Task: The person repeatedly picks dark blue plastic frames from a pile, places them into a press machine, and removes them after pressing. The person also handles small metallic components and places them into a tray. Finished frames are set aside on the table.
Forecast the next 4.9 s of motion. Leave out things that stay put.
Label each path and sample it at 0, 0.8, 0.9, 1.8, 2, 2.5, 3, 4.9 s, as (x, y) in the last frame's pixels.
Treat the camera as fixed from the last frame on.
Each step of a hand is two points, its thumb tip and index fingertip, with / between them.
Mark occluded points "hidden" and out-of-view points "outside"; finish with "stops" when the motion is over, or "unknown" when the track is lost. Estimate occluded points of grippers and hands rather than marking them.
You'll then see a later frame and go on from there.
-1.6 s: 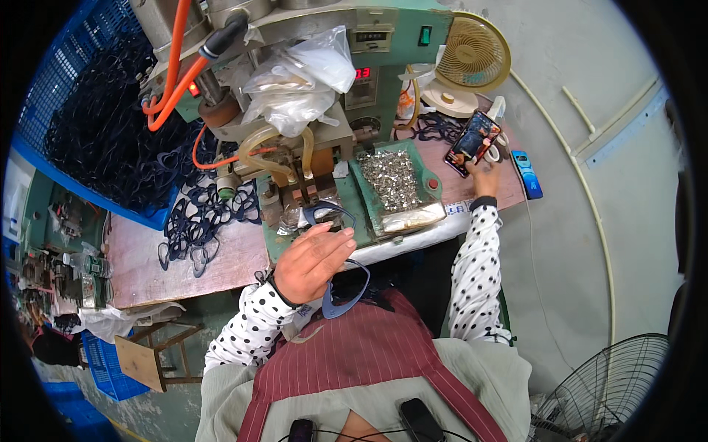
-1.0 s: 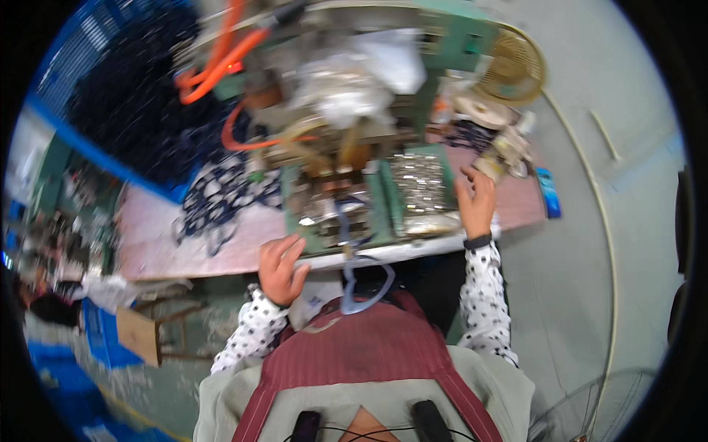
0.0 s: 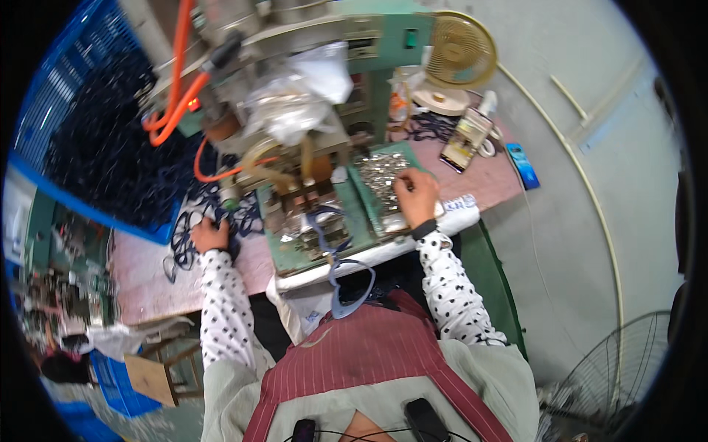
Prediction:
dark blue heart-shaped glasses frame: hidden (207, 233) (201, 230) (207, 205) (220, 206) (259, 248) (348, 255) (342, 255)
left hand: (223, 222)/(212, 222) (210, 240)/(205, 243) (200, 236)/(194, 236) (220, 204)/(225, 188) (231, 202)/(235, 188) (273, 229)/(273, 210) (352, 266)/(362, 246) (258, 233)/(255, 221)
right hand: (398, 182)/(399, 180) (392, 180)/(394, 177) (384, 183)/(385, 176) (320, 204)/(331, 177) (315, 203)/(329, 173) (319, 204)/(337, 169) (416, 183)/(419, 172) (328, 207)/(337, 180)

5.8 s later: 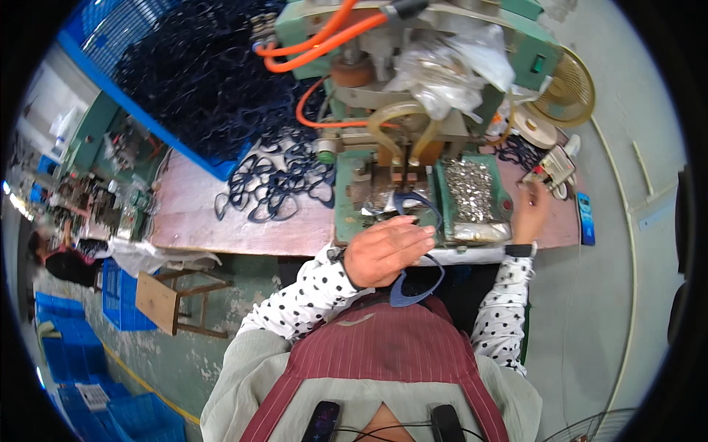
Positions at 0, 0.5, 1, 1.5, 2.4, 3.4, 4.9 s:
dark blue heart-shaped glasses frame: hidden hidden hidden hidden (323, 139) (411, 249) (396, 246)
left hand: (411, 253)/(432, 241) (377, 256)/(381, 233) (292, 159)/(273, 172) (276, 169)/(272, 169) (333, 154)/(341, 141) (409, 255)/(436, 243) (287, 179)/(287, 183)
right hand: (520, 188)/(531, 181) (565, 192)/(563, 197) (463, 203)/(471, 196) (472, 194)/(476, 189) (406, 188)/(430, 162) (493, 191)/(497, 184) (466, 186)/(467, 181)

